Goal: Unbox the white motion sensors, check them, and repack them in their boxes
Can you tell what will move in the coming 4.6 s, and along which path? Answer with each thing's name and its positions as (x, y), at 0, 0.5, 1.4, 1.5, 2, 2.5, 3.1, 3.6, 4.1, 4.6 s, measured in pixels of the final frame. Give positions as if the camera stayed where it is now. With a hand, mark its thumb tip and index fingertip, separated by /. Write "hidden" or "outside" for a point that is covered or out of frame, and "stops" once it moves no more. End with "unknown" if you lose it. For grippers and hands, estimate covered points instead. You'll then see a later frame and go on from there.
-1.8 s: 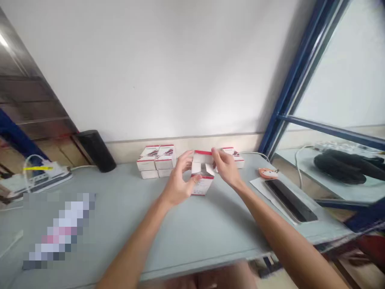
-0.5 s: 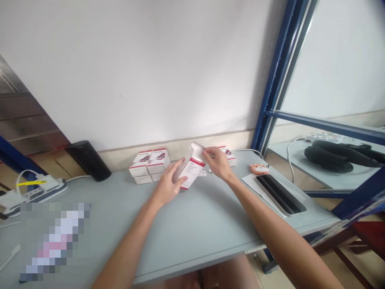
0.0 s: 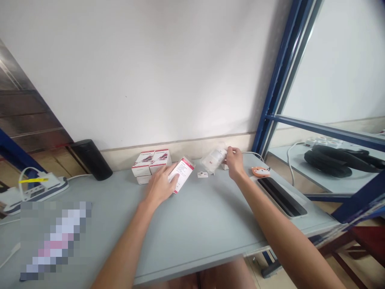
white and red sensor box: (180, 174) (171, 176) stops
white motion sensor: (214, 159) (196, 170) (186, 176) (187, 176) (192, 182) (187, 188) (186, 182) (177, 171) (191, 182) (189, 180)
clear plastic bag: (212, 160) (198, 166) hidden hidden hidden hidden hidden (208, 163) (220, 147) (208, 154)
left hand: (177, 174)/(177, 164) (194, 171)/(194, 165) (181, 174)/(191, 169) (182, 175)/(191, 169) (187, 177)/(197, 176) (183, 183)/(193, 180) (181, 176)/(191, 171) (171, 170)/(182, 164) (186, 178)/(194, 173) (184, 176)/(192, 171)
right hand: (230, 145)/(229, 149) (210, 150)/(211, 154) (200, 161)/(198, 159) (200, 158)/(196, 165) (219, 145)/(214, 149) (238, 140)/(238, 142) (211, 151)/(208, 153) (210, 172)/(205, 167) (230, 142)/(229, 145) (218, 149)/(216, 151)

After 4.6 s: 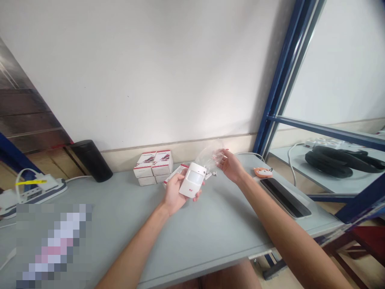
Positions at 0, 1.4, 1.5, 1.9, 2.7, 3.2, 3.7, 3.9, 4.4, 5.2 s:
white and red sensor box: (176, 174) (176, 174) (176, 174) (176, 174) (176, 174) (176, 174) (187, 173) (188, 172) (179, 174) (178, 176)
white motion sensor: (192, 181) (191, 177) (192, 179) (189, 176) (204, 177) (197, 172) (217, 157) (206, 149) (180, 153) (176, 161)
clear plastic bag: (211, 154) (197, 155) (198, 152) (192, 152) (203, 173) (196, 170) (217, 154) (206, 146) (180, 149) (176, 157)
left hand: (188, 176)/(195, 171) (187, 174)/(188, 162) (188, 175)/(190, 165) (187, 168)/(188, 168) (205, 188)/(204, 183) (199, 174)/(195, 169) (195, 173)/(190, 165) (192, 176)/(191, 160) (191, 174)/(168, 156) (186, 173)/(176, 164)
right hand: (221, 150)/(219, 152) (203, 159)/(191, 173) (200, 160)/(192, 167) (199, 162)/(188, 175) (205, 191)/(203, 179) (206, 183)/(204, 178) (220, 166)/(220, 162) (210, 158)/(210, 154) (189, 164)/(192, 163) (188, 168)/(182, 158)

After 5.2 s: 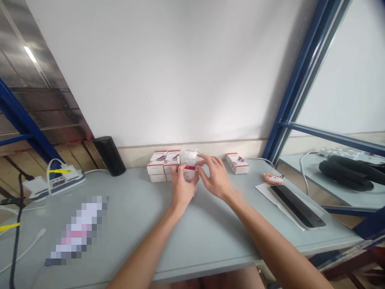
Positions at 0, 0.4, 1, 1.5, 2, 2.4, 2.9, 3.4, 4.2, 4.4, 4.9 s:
white and red sensor box: (189, 174) (190, 175) (194, 176) (194, 177) (194, 182) (196, 179) (193, 178) (196, 178) stops
small white mounting bracket: hidden hidden hidden (215, 178) (191, 171) (191, 169) hidden hidden hidden hidden hidden
left hand: (197, 172)/(188, 163) (196, 174)/(190, 166) (194, 173)/(190, 161) (193, 172)/(188, 161) (196, 176)/(190, 160) (194, 175)/(189, 161) (192, 173)/(192, 171) (195, 174)/(187, 160) (196, 174)/(184, 161) (196, 175)/(193, 167) (197, 174)/(191, 167)
right hand: (199, 167)/(195, 157) (192, 175)/(188, 164) (214, 167)/(214, 170) (214, 174)/(213, 174) (198, 169)/(189, 171) (200, 170)/(190, 164) (213, 158)/(203, 153) (217, 163)/(215, 158) (203, 170)/(197, 167) (206, 162)/(204, 154) (203, 166)/(197, 161)

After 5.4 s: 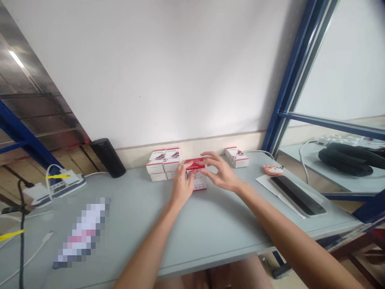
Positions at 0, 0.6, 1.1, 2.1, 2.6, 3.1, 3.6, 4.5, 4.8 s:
white and red sensor box: (197, 175) (156, 156) (154, 152) stops
white and red sensor box: (237, 157) (237, 157) (231, 156) (200, 176) (209, 172) (201, 166) (206, 172) (207, 187) (207, 187)
left hand: (194, 170)/(193, 164) (145, 166)/(148, 161) (164, 166)/(156, 157) (204, 176)/(199, 165) (202, 183)/(208, 171) (197, 177)/(187, 165) (203, 176)/(195, 160) (201, 164)/(206, 163) (203, 168)/(208, 166)
right hand: (202, 173)/(197, 165) (158, 165)/(149, 159) (227, 156)/(233, 150) (205, 166)/(210, 165) (213, 156)/(210, 154) (213, 163)/(206, 163) (209, 159)/(210, 163) (217, 147)/(212, 153) (217, 146)/(216, 152)

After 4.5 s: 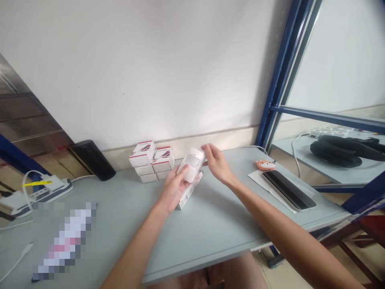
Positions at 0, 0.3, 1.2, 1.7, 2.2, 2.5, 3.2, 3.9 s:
white motion sensor: (192, 165) (194, 171) (186, 165) (186, 163) (192, 167) (193, 168) (185, 169) (181, 159)
clear plastic bag: (194, 161) (199, 163) (214, 167) stops
left hand: (188, 164)/(195, 163) (191, 168)/(197, 166) (183, 170)/(178, 163) (187, 167)/(182, 160) (187, 168)/(187, 165) (188, 170)/(186, 166) (177, 170)/(179, 162) (178, 164)/(174, 155)
right hand: (205, 145)/(201, 152) (206, 145)/(205, 151) (206, 150)/(203, 150) (200, 153)/(202, 160) (236, 134)/(234, 136) (245, 132)/(245, 135) (237, 135)/(238, 137) (200, 157)/(198, 147)

